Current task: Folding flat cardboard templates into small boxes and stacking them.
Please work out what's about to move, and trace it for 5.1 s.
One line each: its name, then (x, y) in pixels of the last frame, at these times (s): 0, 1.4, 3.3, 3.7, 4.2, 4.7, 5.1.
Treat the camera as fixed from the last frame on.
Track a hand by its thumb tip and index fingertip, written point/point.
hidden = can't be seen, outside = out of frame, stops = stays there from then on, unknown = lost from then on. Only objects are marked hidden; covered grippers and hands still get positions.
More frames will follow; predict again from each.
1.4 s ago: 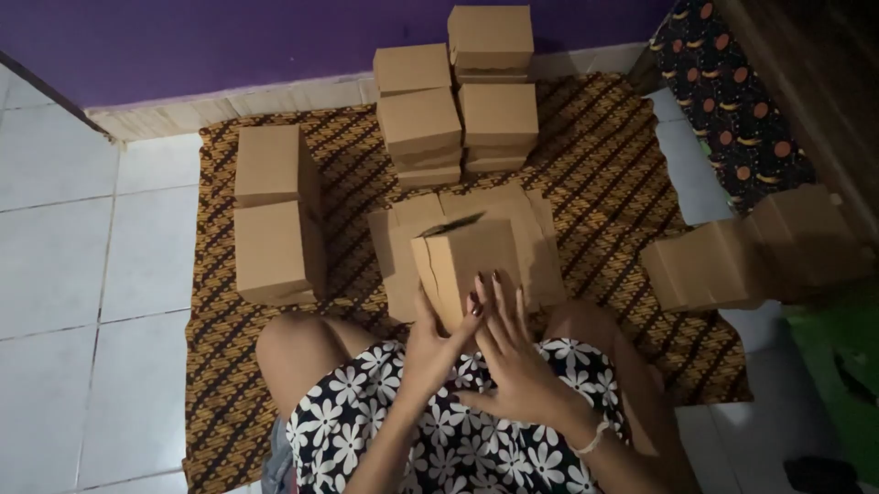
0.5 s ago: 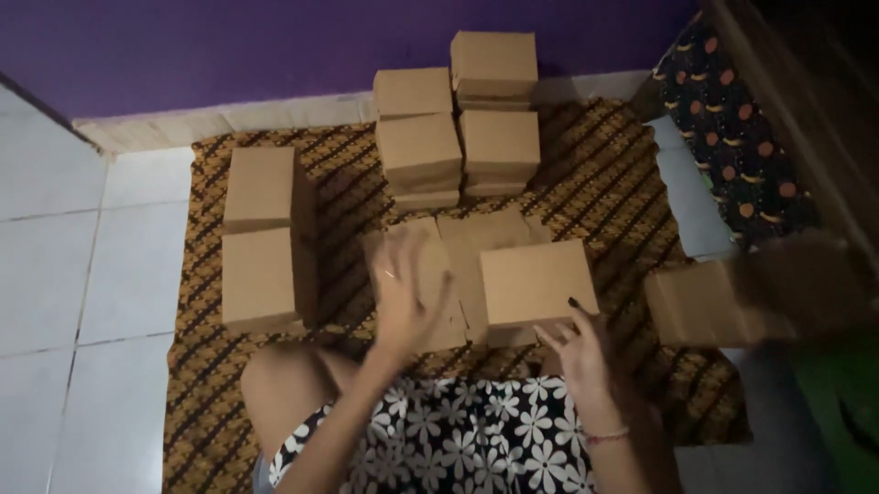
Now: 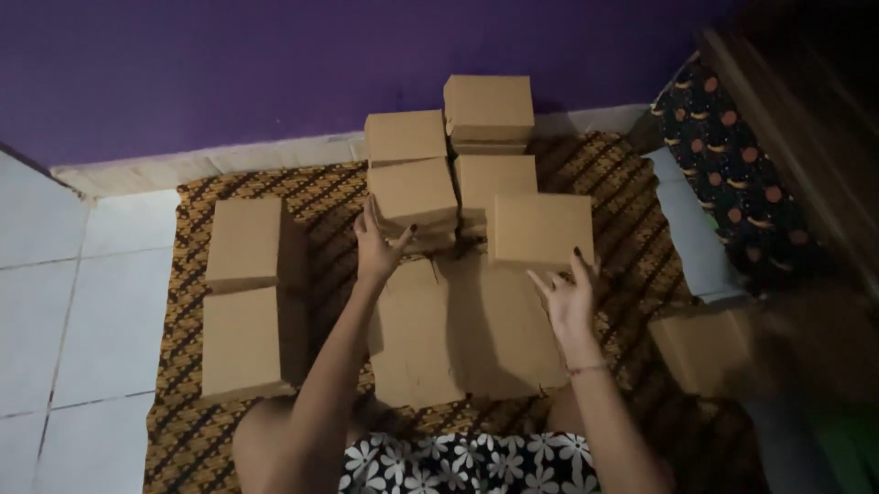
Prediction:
small folded cardboard box: (541, 231) (501, 166) (511, 157) stops
left hand: (413, 222)/(367, 190) (406, 205)/(373, 179) (389, 470)/(400, 443) outside/(409, 465) (406, 493)/(413, 461) outside/(416, 461) outside/(417, 463)
right hand: (568, 247)/(584, 251) (535, 169)/(541, 171) (515, 338)/(565, 307) (525, 345)/(568, 322) (526, 322)/(567, 318) (541, 323)/(554, 322) (559, 331)/(563, 312)

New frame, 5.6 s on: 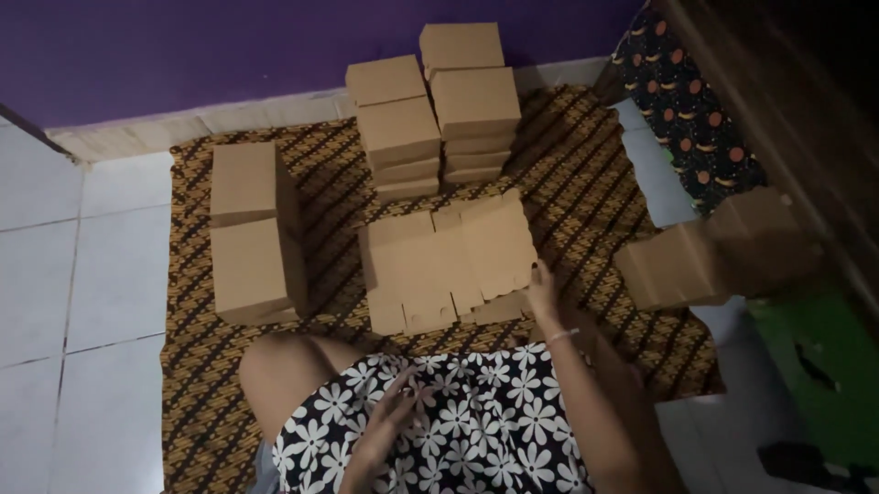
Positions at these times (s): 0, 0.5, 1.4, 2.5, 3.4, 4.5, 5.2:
die-cut cardboard box template: (448, 262) (464, 248) (440, 329) (435, 291) (420, 301) stops
left hand: (411, 399)/(413, 370) (418, 346)/(395, 292) (402, 362)/(415, 320) (431, 328)/(434, 321) (445, 342)/(444, 321) (451, 342)/(448, 314) (451, 336)/(445, 312)
right hand: (532, 269)/(532, 259) (533, 301)/(539, 272) (491, 304)/(487, 282) (493, 322)/(490, 315) (476, 337)/(478, 320) (470, 330)/(474, 314) (466, 329)/(469, 312)

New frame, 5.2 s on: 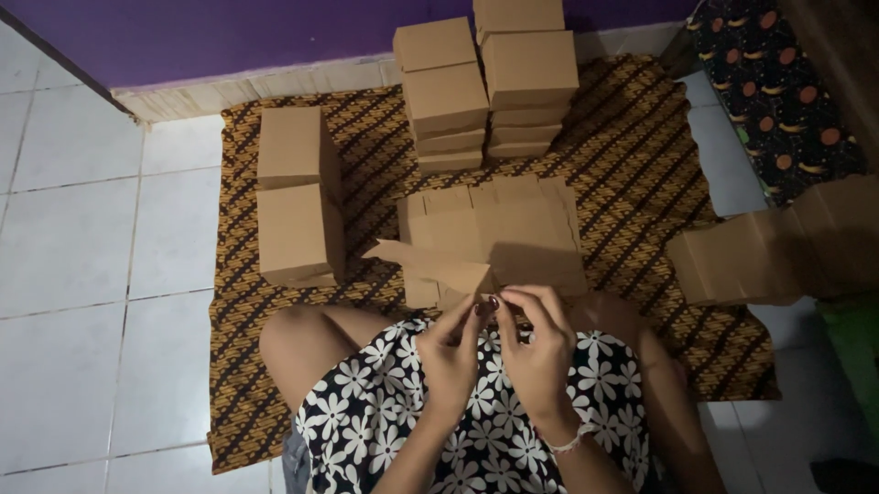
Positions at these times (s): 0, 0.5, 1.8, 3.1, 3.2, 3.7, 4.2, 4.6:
die-cut cardboard box template: (450, 274) (452, 266) (518, 267) (522, 252) (523, 254) (522, 255) (520, 265) (488, 326)
left hand: (482, 316)/(476, 291) (473, 311)/(468, 285) (296, 361)/(269, 354) (269, 340)/(268, 338) (268, 339)/(269, 336) (262, 339)/(272, 337) (359, 330)/(357, 312) (468, 297)/(477, 298)
right hand: (497, 310)/(502, 294) (494, 313)/(496, 296) (590, 254)/(589, 222) (617, 225)/(617, 193) (616, 225)/(618, 193) (615, 233)/(619, 201) (588, 302)/(622, 252) (513, 391)/(535, 353)

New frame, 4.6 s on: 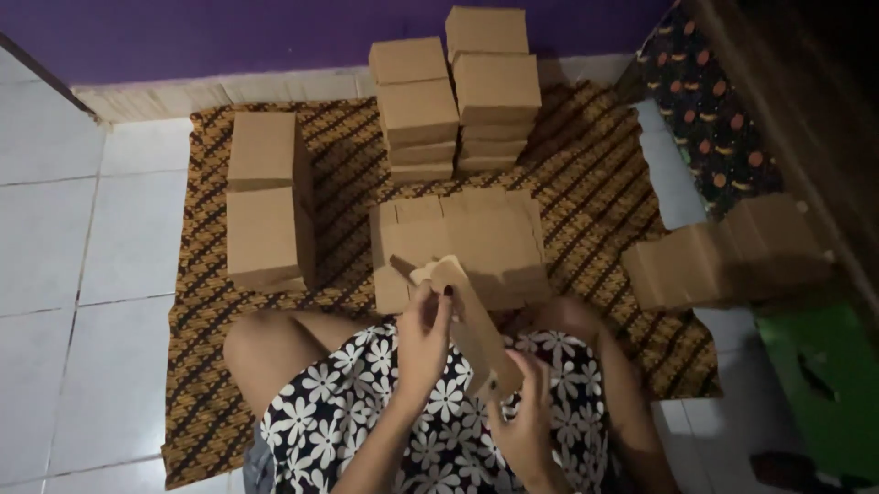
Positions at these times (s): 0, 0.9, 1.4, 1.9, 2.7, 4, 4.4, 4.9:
die-cut cardboard box template: (467, 324) (481, 341) (479, 318) (486, 309) (458, 265) (416, 258) stops
left hand: (448, 295)/(457, 296) (484, 333)/(491, 344) (483, 317)/(487, 338) (506, 313)/(508, 333) (500, 284)/(512, 294) (485, 282)/(482, 270) stops
right hand: (489, 388)/(510, 350) (511, 313)/(506, 301) (501, 299)/(501, 294) (520, 288)/(527, 287) (510, 258)/(513, 263) (494, 249)/(499, 258) (490, 250)/(498, 258) (477, 254)/(501, 262)

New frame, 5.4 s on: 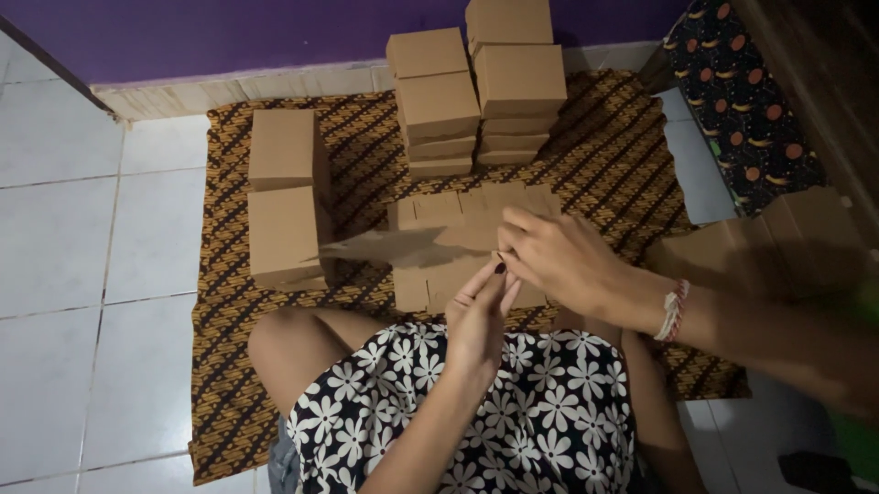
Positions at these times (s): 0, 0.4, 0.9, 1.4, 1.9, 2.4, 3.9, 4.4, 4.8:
die-cut cardboard box template: (426, 248) (428, 249) (434, 249) (432, 245) (430, 250) (458, 253) (453, 243) (442, 240) (428, 236)
right hand: (508, 248)/(515, 244) (512, 254)/(523, 256) (513, 252)/(525, 250) (510, 248)/(520, 251) (503, 254)/(515, 259) (509, 248)/(512, 256) (514, 261)/(527, 262) (506, 256)/(517, 268) (511, 265)/(517, 270)

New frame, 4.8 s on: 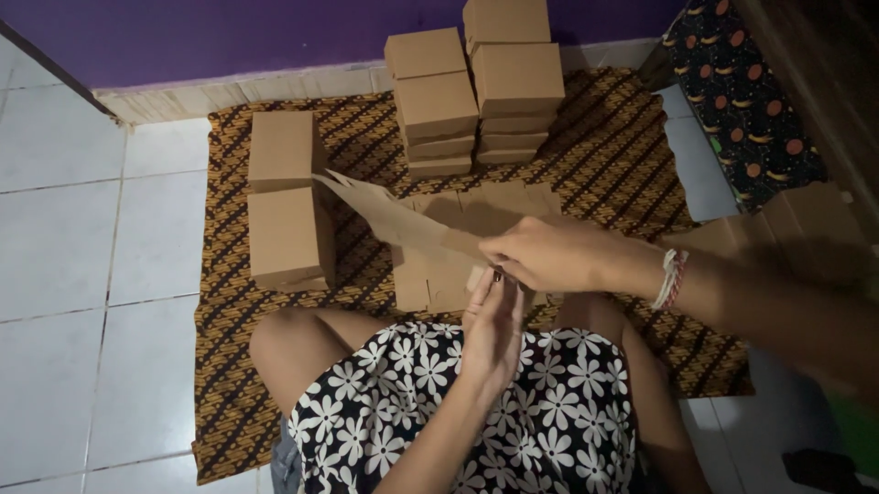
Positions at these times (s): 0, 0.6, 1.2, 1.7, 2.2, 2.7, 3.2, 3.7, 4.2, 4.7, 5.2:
die-cut cardboard box template: (429, 236) (461, 272) (457, 276) (466, 283) (487, 295) (489, 276) (482, 274) (484, 274) (450, 294) (466, 308) (468, 305)
left hand: (503, 280)/(500, 259) (493, 280)/(493, 269) (501, 286)/(496, 277) (499, 283)/(490, 271) (500, 263)/(497, 244) (456, 232)/(462, 223) (378, 236)/(371, 238) (450, 289)/(445, 261) (450, 295)/(463, 297) (466, 313)/(486, 316) (477, 314)/(477, 321)
right hand: (511, 265)/(517, 270) (501, 283)/(492, 245) (512, 274)/(515, 271) (534, 265)/(521, 257) (533, 244)/(515, 239) (548, 205)/(524, 163) (580, 336)/(588, 284) (573, 315)/(570, 297) (549, 338)/(574, 295) (555, 330)/(550, 319) (558, 323)/(561, 312)

